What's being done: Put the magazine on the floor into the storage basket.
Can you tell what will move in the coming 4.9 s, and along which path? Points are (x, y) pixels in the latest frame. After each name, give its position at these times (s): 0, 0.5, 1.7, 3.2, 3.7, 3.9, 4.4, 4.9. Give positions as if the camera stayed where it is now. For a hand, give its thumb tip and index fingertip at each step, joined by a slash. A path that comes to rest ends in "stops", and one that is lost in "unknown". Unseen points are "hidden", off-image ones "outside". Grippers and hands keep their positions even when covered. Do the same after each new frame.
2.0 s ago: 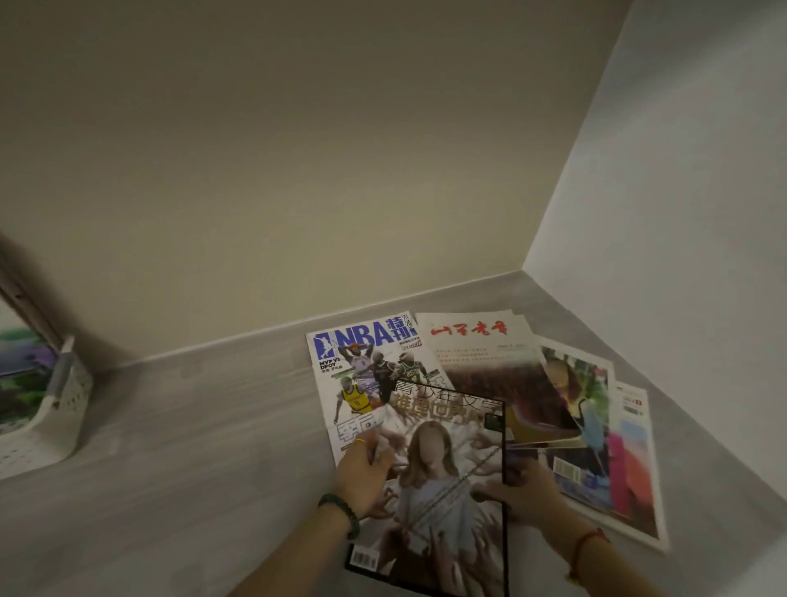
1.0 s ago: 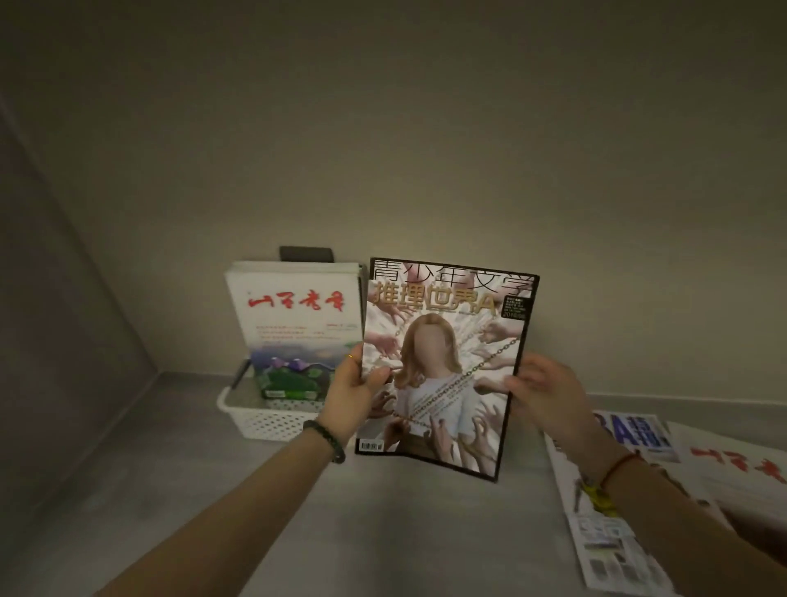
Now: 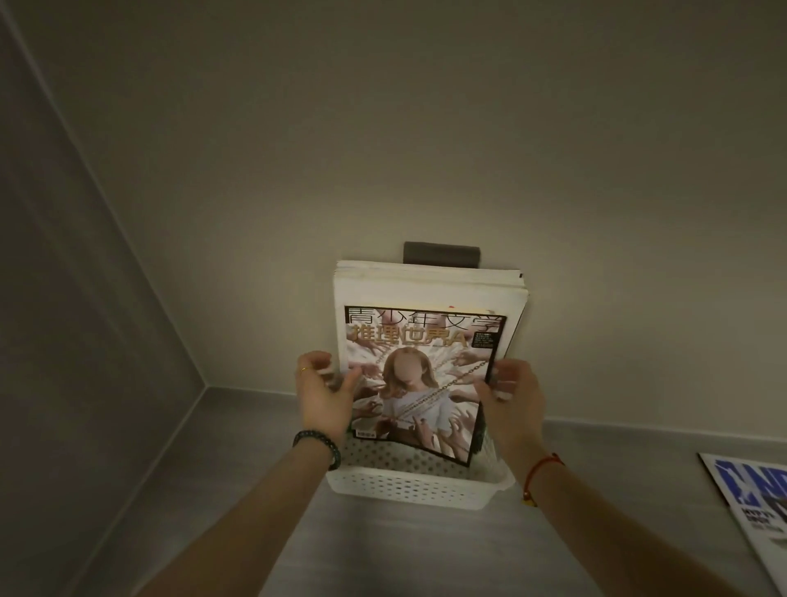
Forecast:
black-bordered magazine with girl and hands cover: (418, 384) (422, 405) (422, 405) (422, 405) (422, 405) (422, 405) hidden hidden
NBA magazine: (756, 499) (756, 499) outside (489, 333) (409, 360) (399, 357) (423, 382) (425, 377)
left hand: (358, 368)/(335, 352) (371, 368)/(345, 348) outside (377, 354)/(381, 339) (342, 379)/(342, 371) (334, 375)/(331, 363) (354, 363)/(332, 348) (373, 341)/(354, 321)
right hand: (476, 382)/(485, 369) (480, 400)/(511, 354) outside (567, 354)/(557, 340) (475, 372)/(470, 374) (472, 382)/(465, 390) (487, 376)/(503, 359) (459, 364)/(482, 336)

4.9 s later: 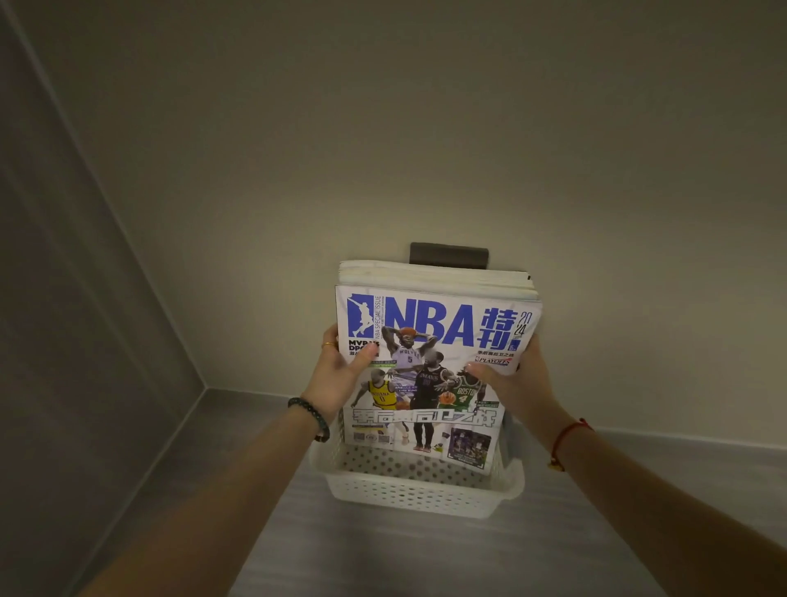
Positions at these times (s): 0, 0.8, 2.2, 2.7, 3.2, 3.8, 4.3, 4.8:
white magazine with autumn forest cover: outside outside outside outside (546, 385) (418, 357) (426, 380) (421, 376)
left hand: (377, 345)/(357, 323) (378, 361)/(342, 344) outside outside (492, 437)/(515, 436) (341, 375)/(340, 369) (367, 364)/(352, 347) (362, 367)/(345, 360)
right hand: (465, 369)/(489, 340) (577, 449)/(596, 391) outside outside (721, 436)/(690, 407) (496, 369)/(494, 374) (469, 380)/(494, 353) (481, 395)/(501, 351)

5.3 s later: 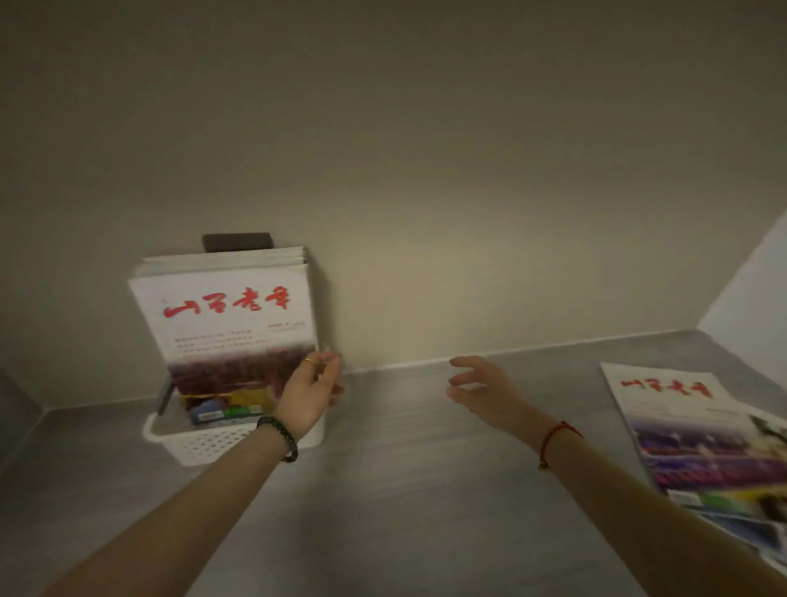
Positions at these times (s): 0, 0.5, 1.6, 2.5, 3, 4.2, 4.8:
white magazine with purple night scene cover: (689, 441) (689, 441) (682, 390) (221, 288) (232, 338) (249, 347) (249, 347)
left hand: (335, 359)/(340, 359) (616, 414)/(604, 411) (621, 410)/(619, 380) (135, 321)/(145, 314) (180, 367)/(161, 364) (440, 371)/(430, 357) (717, 444)/(683, 437)
right hand: (446, 392)/(448, 367) (750, 470)/(741, 450) (725, 407)/(720, 397) (308, 295)/(304, 289) (308, 344)/(312, 339) (580, 424)/(581, 380) outside

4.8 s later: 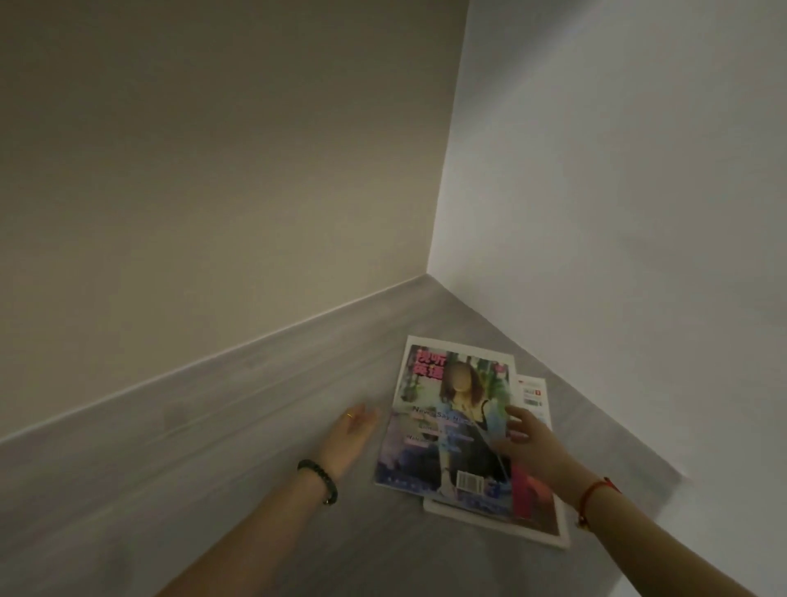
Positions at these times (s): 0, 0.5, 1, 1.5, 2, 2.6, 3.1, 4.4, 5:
magazine with woman and pink title: (449, 428) (446, 433) (365, 406) outside outside outside outside stops
white magazine with pink lake cover: (473, 352) (473, 352) (473, 352) (473, 352) hidden hidden hidden (458, 427) (409, 364)
left hand: (377, 409)/(367, 404) (401, 413)/(394, 415) (325, 412)/(333, 393) outside outside outside outside (408, 401)/(412, 397) (353, 373)/(359, 350)
right hand: (489, 443)/(499, 411) (498, 433)/(504, 420) (422, 402)/(415, 400) outside outside outside outside (504, 428)/(522, 411) (458, 369)/(453, 358)

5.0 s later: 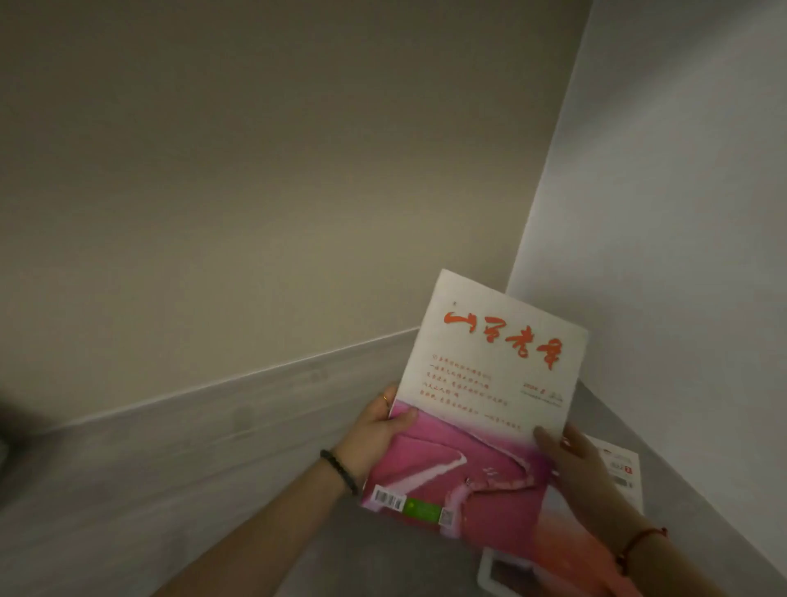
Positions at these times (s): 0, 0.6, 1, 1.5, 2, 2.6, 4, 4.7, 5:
white magazine with pink lake cover: (477, 412) outside outside outside outside outside stops
Special Focus magazine with sunset cover: (584, 529) hidden hidden hidden hidden hidden (571, 532) (475, 476) (267, 445)
left hand: (417, 416)/(425, 391) outside outside outside outside outside (519, 487)/(483, 451) (438, 453)/(449, 430) (205, 431)/(224, 407)
right hand: (534, 429)/(529, 416) outside/(7, 383) outside outside outside outside (617, 536)/(642, 519) (524, 486)/(547, 469) (336, 439)/(329, 410)

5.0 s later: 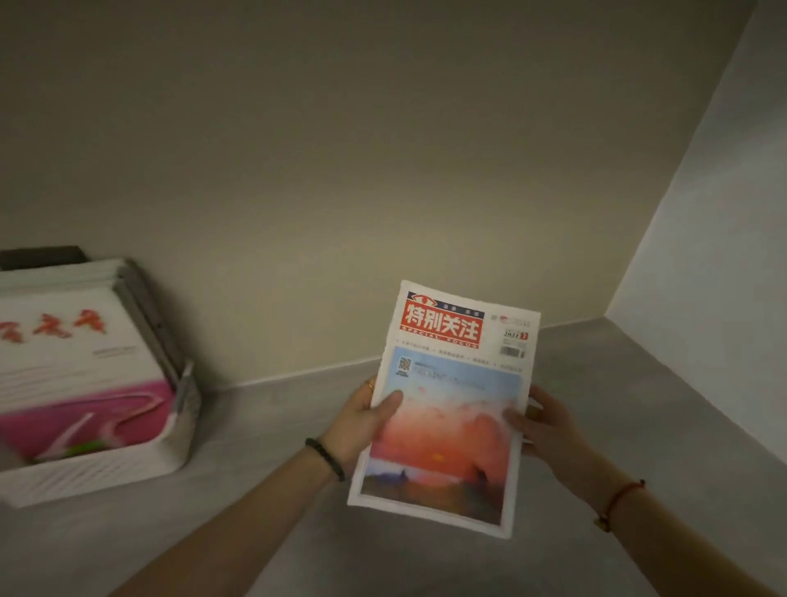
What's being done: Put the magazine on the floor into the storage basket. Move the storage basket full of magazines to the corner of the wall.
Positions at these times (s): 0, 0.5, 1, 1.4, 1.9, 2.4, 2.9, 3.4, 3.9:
white magazine with pink lake cover: (76, 375) (76, 375) (76, 375) (76, 375) (135, 352) (143, 355) (212, 401) (567, 450) outside
Special Focus magazine with sunset cover: (449, 409) (93, 298) (63, 371) (67, 389) (69, 390) (68, 395) (128, 433) (464, 437) outside
white plastic storage basket: (105, 462) (105, 462) (105, 462) (105, 462) (105, 462) (91, 472) (138, 521) (440, 530) outside
stack of magazines with green landscape front cover: (135, 302) (135, 302) (135, 302) (135, 302) (131, 273) (127, 277) (198, 303) (520, 319) outside
left hand: (402, 391)/(410, 374) outside outside outside (46, 460)/outside (90, 464)/(85, 463) (130, 523)/(125, 506) (450, 533)/(445, 506) outside/(774, 555)
right hand: (501, 412)/(497, 386) (170, 307)/(169, 289) (124, 357)/(125, 360) (134, 365)/(170, 334) (101, 365)/(147, 324) (89, 372)/(116, 340) (155, 421)/(191, 375) (509, 450)/(538, 412) outside

